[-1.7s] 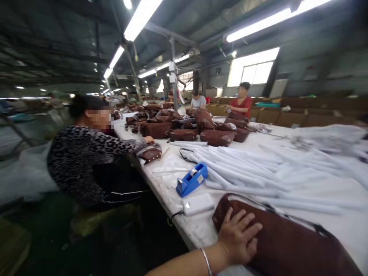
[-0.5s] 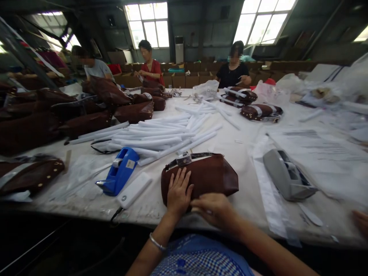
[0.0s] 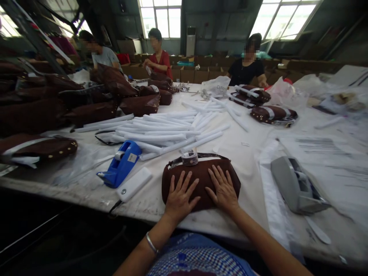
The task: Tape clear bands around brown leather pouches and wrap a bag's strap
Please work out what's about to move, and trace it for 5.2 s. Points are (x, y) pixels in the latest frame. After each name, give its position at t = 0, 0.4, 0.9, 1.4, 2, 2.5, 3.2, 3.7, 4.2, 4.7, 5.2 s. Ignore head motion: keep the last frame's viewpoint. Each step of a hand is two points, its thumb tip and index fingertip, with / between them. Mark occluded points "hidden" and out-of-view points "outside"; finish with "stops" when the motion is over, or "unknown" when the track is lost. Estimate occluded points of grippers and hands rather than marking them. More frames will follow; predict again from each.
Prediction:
brown leather pouch: (201, 182) (200, 179) (200, 179) (202, 181) (201, 181) (184, 166) (202, 181) stops
white foam tube: hidden hidden hidden hidden hidden hidden (186, 122) (254, 187) (203, 205) (196, 202) (160, 197)
left hand: (198, 195)/(199, 180) (192, 191)/(196, 175) (167, 169)/(165, 156) (182, 180)/(183, 167) (194, 191)/(196, 176) (187, 189)/(190, 176) (194, 191)/(195, 176) (193, 207)/(201, 186) (192, 190)/(203, 183) (186, 196)/(201, 185) (197, 198)/(210, 185)
right hand: (207, 186)/(208, 170) (205, 175)/(206, 158) (200, 177)/(199, 163) (198, 187)/(196, 171) (197, 169)/(191, 166) (174, 132)/(174, 133) (195, 132)/(195, 125) (257, 193)/(246, 184) (211, 212)/(203, 205) (214, 213)/(205, 206) (226, 204)/(212, 193)

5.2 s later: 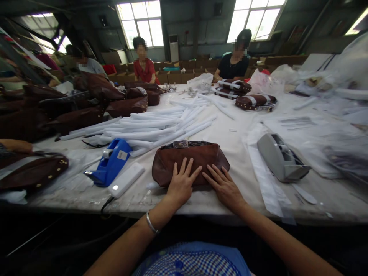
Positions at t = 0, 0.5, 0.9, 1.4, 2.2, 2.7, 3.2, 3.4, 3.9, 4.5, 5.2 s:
brown leather pouch: (191, 165) (190, 165) (189, 164) (186, 160) (177, 153) (176, 152) (179, 152) (186, 158) (198, 171) stops
white foam tube: (153, 186) (228, 177) (230, 175) (228, 166) (190, 155) (189, 154) (194, 156) (208, 168) (157, 183) stops
clear plastic band: hidden hidden hidden hidden (267, 181) (219, 187) (211, 185) (211, 191) (215, 210) (215, 207) (208, 165)
left hand: (190, 184)/(201, 168) (186, 180)/(201, 168) (184, 180)/(198, 167) (186, 177)/(193, 164) (174, 168)/(170, 152) (174, 167)/(169, 151) (174, 168)/(174, 153) (179, 174)/(189, 163) (198, 184)/(210, 178) stops
right hand: (218, 184)/(203, 175) (225, 176)/(225, 171) (223, 172)/(219, 169) (218, 166)/(218, 163) (256, 166)/(251, 164) (227, 173)/(226, 165) (208, 153)/(205, 147) (233, 141)/(226, 136) (213, 150)/(212, 151) (205, 148)/(208, 146) (213, 165)/(209, 146)

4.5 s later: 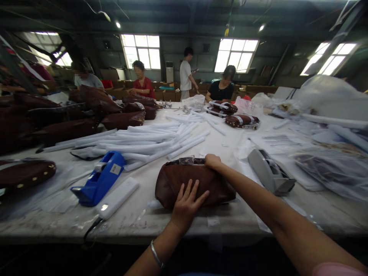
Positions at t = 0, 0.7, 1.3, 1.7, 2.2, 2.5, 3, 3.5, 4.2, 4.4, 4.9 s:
clear plastic band: (214, 226) (206, 178) (215, 179) (218, 173) (209, 167) (210, 155) (215, 178) (213, 176) (214, 184) (214, 183) (213, 181)
left hand: (199, 199)/(210, 191) (199, 199)/(210, 192) (193, 193)/(205, 186) (193, 192)/(205, 186) (193, 193)/(205, 186) (194, 193)/(205, 185) (193, 193)/(205, 186) (201, 201)/(213, 189) (201, 198)/(217, 192) stops
right hand: (202, 162)/(204, 160) (211, 179)/(207, 159) (222, 181)/(213, 178) (208, 167)/(200, 161) (210, 154)/(206, 154) (212, 154)/(209, 154) (223, 194)/(213, 190) (222, 203)/(211, 199) (223, 236)/(213, 231) (227, 240)/(217, 236) (220, 200)/(217, 193)

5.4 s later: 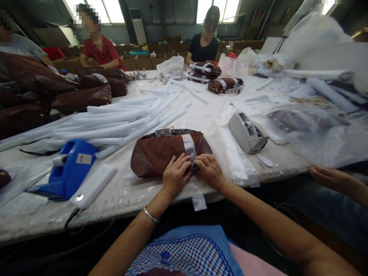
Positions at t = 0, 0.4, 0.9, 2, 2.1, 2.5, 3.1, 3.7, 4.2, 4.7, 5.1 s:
clear plastic band: (190, 150) (189, 153) (188, 153) (183, 141) (185, 141) (189, 136) (188, 139) (189, 140) (181, 141) (177, 149) (174, 143)
small piece of clear tape: hidden hidden hidden hidden hidden (254, 126) (268, 134) (268, 148) (222, 155) (188, 152) hidden
left hand: (190, 169)/(192, 164) (188, 169)/(193, 165) (189, 167)/(192, 164) (185, 168)/(194, 159) (185, 167)/(194, 156) (183, 168)/(195, 155) (184, 167)/(193, 156) (184, 168)/(194, 157) (184, 168)/(193, 157) stops
right hand: (196, 165)/(193, 162) (211, 198)/(195, 192) (202, 196)/(192, 196) (188, 143)/(191, 142) (191, 141)/(192, 137) (252, 126)/(254, 129) (277, 128)/(279, 130) (270, 147)/(269, 149) (227, 155)/(222, 155) (187, 149)/(190, 143) (186, 122)/(189, 120)

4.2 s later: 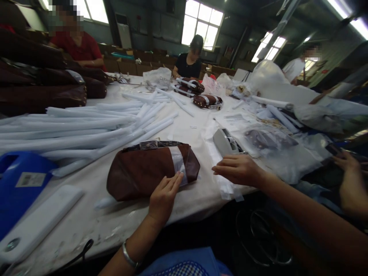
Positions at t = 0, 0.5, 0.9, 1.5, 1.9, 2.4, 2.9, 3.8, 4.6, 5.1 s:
brown leather pouch: (152, 171) (153, 170) (155, 169) (158, 169) (157, 170) (156, 165) (143, 155) (138, 150) (174, 163) (174, 166)
white foam tube: (105, 203) (105, 203) (105, 203) (105, 203) (105, 203) (142, 168) (170, 142) (159, 139) (131, 195) (131, 195)
clear plastic band: (178, 163) (171, 170) (169, 164) (163, 191) (163, 191) (169, 170) (157, 146) (151, 137) (195, 168) (195, 168)
clear plastic band: hidden hidden hidden hidden hidden hidden hidden (195, 189) (170, 200) (175, 202)
small piece of clear tape: (213, 172) (176, 167) hidden hidden hidden hidden hidden hidden hidden hidden
left hand: (172, 186)/(183, 174) (175, 185)/(181, 176) (175, 185)/(181, 176) (127, 199)/(143, 183) (124, 202)/(141, 184) (132, 201)/(135, 183) (120, 189)/(114, 174) (116, 183)/(109, 167) (151, 187)/(163, 177) (159, 188)/(167, 181)
right hand: (217, 172)/(213, 172) (176, 164)/(178, 158) (175, 134)/(177, 132) (166, 161)/(161, 150) (172, 188)/(172, 198) (157, 185)/(157, 179) (199, 172)/(198, 160) (188, 169)/(192, 156) (173, 197)/(164, 193) (155, 147)/(152, 149)

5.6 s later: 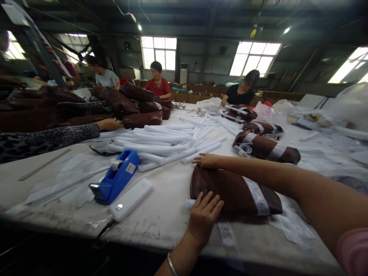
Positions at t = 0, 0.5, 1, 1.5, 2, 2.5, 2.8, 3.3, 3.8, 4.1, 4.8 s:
clear plastic band: (227, 232) (226, 231) (208, 161) (229, 175) (226, 182) (219, 162) (210, 156) (208, 158) stops
right hand: (204, 166)/(202, 171) (200, 166)/(193, 168) (209, 159)/(206, 157) (237, 175)/(232, 166) (222, 181)/(214, 172) (215, 153)/(213, 153) (208, 153)/(206, 148) (206, 151)/(206, 152) (208, 151)/(206, 149) stops

